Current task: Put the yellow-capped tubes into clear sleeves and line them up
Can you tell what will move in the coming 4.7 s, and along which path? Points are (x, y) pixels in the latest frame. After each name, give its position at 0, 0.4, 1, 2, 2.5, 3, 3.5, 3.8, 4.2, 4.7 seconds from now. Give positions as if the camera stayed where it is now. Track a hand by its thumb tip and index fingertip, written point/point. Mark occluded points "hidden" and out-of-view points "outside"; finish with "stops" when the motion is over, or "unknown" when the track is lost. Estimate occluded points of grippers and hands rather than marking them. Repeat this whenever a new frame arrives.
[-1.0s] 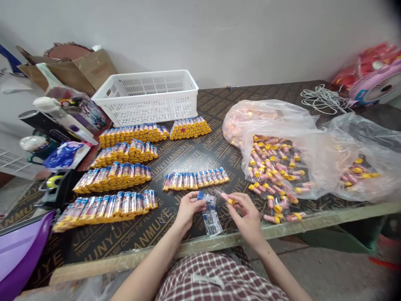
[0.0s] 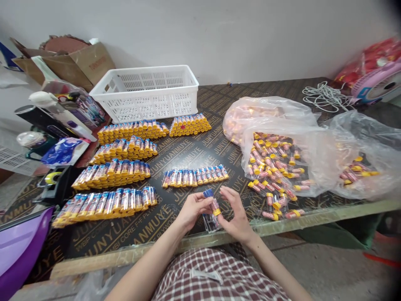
yellow-capped pink tube: (215, 207) (216, 212) (209, 197) hidden hidden hidden hidden hidden hidden hidden
clear sleeve with blue top: (211, 201) (215, 209) (209, 193) hidden hidden hidden hidden hidden hidden hidden
yellow-capped pink tube: hidden hidden hidden (248, 188) (244, 188) (221, 195) (210, 199) (214, 208) (217, 213) (217, 211)
clear sleeve with blue top: hidden hidden hidden (213, 217) (210, 207) (203, 191) (206, 194) (212, 204) (216, 210) (216, 209)
left hand: (214, 199)/(214, 199) (220, 209)/(220, 207) (215, 192)/(213, 194) (208, 209)/(208, 211) (207, 203)/(203, 204) (198, 186)/(197, 189) (200, 186)/(202, 188) (214, 199)/(214, 200) (218, 205)/(217, 204) (220, 204)/(217, 204)
right hand: (222, 212)/(220, 190) (220, 222)/(218, 192) (219, 217)/(226, 184) (243, 188)/(244, 183) (240, 190)/(238, 183) (228, 206)/(225, 197) (221, 211)/(214, 202) (220, 216)/(218, 190) (222, 224)/(217, 193) (222, 222)/(218, 191)

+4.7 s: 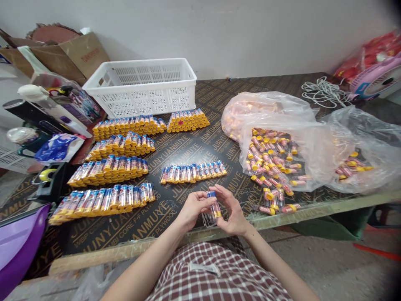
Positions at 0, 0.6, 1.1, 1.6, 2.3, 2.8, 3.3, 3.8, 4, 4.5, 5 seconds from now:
yellow-capped pink tube: (215, 207) (201, 166) hidden hidden hidden hidden hidden hidden hidden hidden hidden
clear sleeve with blue top: (214, 204) (201, 165) hidden hidden hidden hidden hidden hidden hidden hidden hidden
yellow-capped pink tube: hidden hidden hidden (264, 191) (231, 189) (217, 194) (208, 198) (216, 208) (216, 207) (217, 207) (207, 169)
clear sleeve with blue top: hidden hidden (211, 211) (211, 210) (206, 195) (199, 189) (199, 188) (214, 204) (216, 204) (217, 204) (207, 167)
left hand: (218, 200)/(215, 199) (204, 165)/(201, 160) (209, 206)/(204, 206) (203, 203)/(203, 207) (206, 192)/(205, 194) (194, 183)/(194, 188) (204, 188)/(200, 184) (218, 201)/(218, 201) (219, 201)/(217, 203) (220, 201)/(218, 203) (213, 170)/(210, 168)
right hand: (220, 217)/(216, 187) (233, 197)/(233, 180) (267, 188)/(279, 182) (257, 189)/(267, 178) (237, 194)/(230, 186) (224, 203)/(220, 196) (218, 208)/(210, 198) (220, 217)/(217, 189) (220, 218)/(219, 189) (221, 217)/(221, 188) (230, 200)/(246, 175)

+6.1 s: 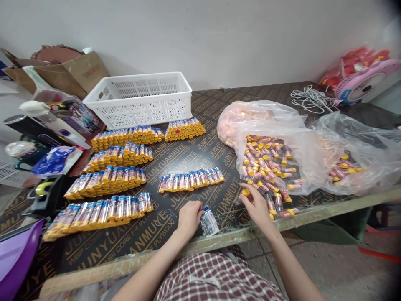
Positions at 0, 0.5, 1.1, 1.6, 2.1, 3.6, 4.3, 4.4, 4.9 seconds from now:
yellow-capped pink tube: (246, 192) (221, 197) (215, 203) (214, 212) (217, 216) hidden hidden hidden hidden
clear sleeve with blue top: (209, 217) (203, 197) (200, 195) (212, 207) (216, 213) hidden hidden hidden hidden
yellow-capped pink tube: hidden hidden hidden hidden hidden (254, 185) (249, 189) (241, 192) (224, 200)
clear sleeve with blue top: hidden hidden hidden hidden hidden (209, 221) (209, 217) (208, 207) (206, 215)
left hand: (202, 211)/(202, 213) (202, 197)/(198, 193) (194, 189)/(194, 194) (214, 203)/(213, 206) (219, 210)/(216, 211) (212, 204)/(204, 205) (203, 210)/(201, 212) (204, 205)/(198, 206) (197, 212)/(201, 205)
right hand: (243, 195)/(240, 186) (229, 208)/(225, 200) (224, 213)/(217, 203) (220, 219)/(219, 193) (221, 227)/(219, 196) (252, 188)/(253, 180) (246, 190)/(243, 177) (239, 194)/(237, 186) (229, 204)/(227, 198)

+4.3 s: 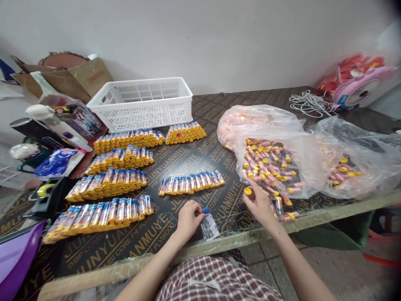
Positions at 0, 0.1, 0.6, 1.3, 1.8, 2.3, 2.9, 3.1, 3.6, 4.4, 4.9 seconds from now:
yellow-capped pink tube: (249, 192) (241, 194) (224, 203) (219, 202) (214, 205) (212, 215) (215, 219) (215, 219) (220, 202) hidden hidden
clear sleeve with blue top: (209, 220) (207, 210) (206, 219) (201, 200) (202, 201) (209, 208) (214, 216) (213, 215) (219, 199) hidden hidden
yellow-capped pink tube: hidden hidden hidden hidden hidden hidden hidden hidden hidden (252, 183) (254, 190)
clear sleeve with blue top: hidden hidden hidden hidden hidden (201, 198) (201, 198) (201, 198) (201, 198) (200, 201) (194, 202)
left hand: (203, 213)/(201, 215) (204, 208)/(198, 209) (197, 215)/(201, 208) (198, 196)/(196, 197) (194, 192)/(194, 199) (211, 205)/(212, 207) (217, 212)/(217, 215) (217, 212)/(217, 215) (210, 204)/(207, 207) (197, 203)/(198, 206) (198, 203)/(193, 205)
right hand: (245, 193)/(243, 180) (239, 197)/(236, 189) (228, 207)/(227, 201) (227, 210)/(224, 203) (222, 216)/(218, 208) (219, 221)/(217, 196) (220, 230)/(216, 198) (220, 230)/(216, 198) (223, 211)/(221, 185) (251, 183)/(251, 186) (255, 191)/(250, 183)

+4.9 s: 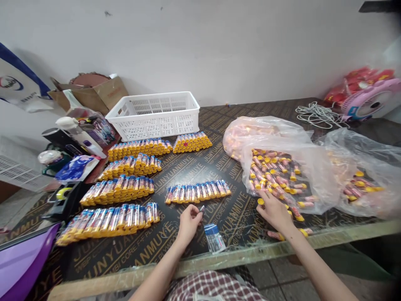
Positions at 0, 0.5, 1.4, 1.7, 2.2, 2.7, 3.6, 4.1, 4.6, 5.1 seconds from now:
yellow-capped pink tube: (261, 202) (221, 212) (219, 205) (214, 210) (210, 216) (217, 227) (227, 186) stops
clear sleeve with blue top: (200, 211) (207, 210) (197, 202) (198, 201) (205, 208) (215, 222) (227, 184) (224, 185) stops
left hand: (204, 213)/(199, 214) (211, 216)/(203, 207) (196, 198)/(195, 201) (196, 197)/(193, 202) (210, 212)/(207, 205) (218, 220)/(219, 224) (211, 229)/(208, 228) stops
right hand: (262, 203)/(257, 194) (215, 214)/(214, 211) (227, 216)/(221, 206) (222, 224)/(215, 212) (220, 224)/(218, 205) (222, 238)/(219, 204) (231, 191)/(226, 171) (250, 182)/(248, 170) (250, 176)/(253, 172) (254, 194)/(253, 191)

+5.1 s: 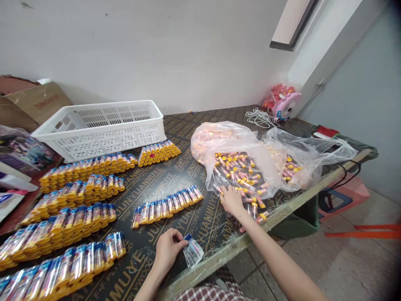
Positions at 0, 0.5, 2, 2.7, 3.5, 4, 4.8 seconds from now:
yellow-capped pink tube: (224, 191) (219, 195) (184, 238) (185, 239) (196, 190) stops
clear sleeve with blue top: (192, 245) (181, 232) (182, 234) (184, 235) (195, 188) stops
yellow-capped pink tube: hidden (219, 212) (219, 212) (219, 212) (219, 212) (218, 207) (191, 221)
clear sleeve with blue top: hidden hidden hidden hidden (192, 247) (191, 245) (175, 223)
left hand: (185, 241)/(182, 243) (183, 231)/(177, 229) (185, 231)/(189, 233) (187, 233)/(192, 234) (184, 242)/(183, 244) (184, 241)/(183, 243) (168, 217)/(169, 223)
right hand: (223, 194)/(222, 190) (219, 198)/(216, 188) (193, 246)/(183, 214) (194, 249)/(186, 215) (198, 197)/(190, 178) (219, 208)/(213, 199) (201, 231)/(194, 220)

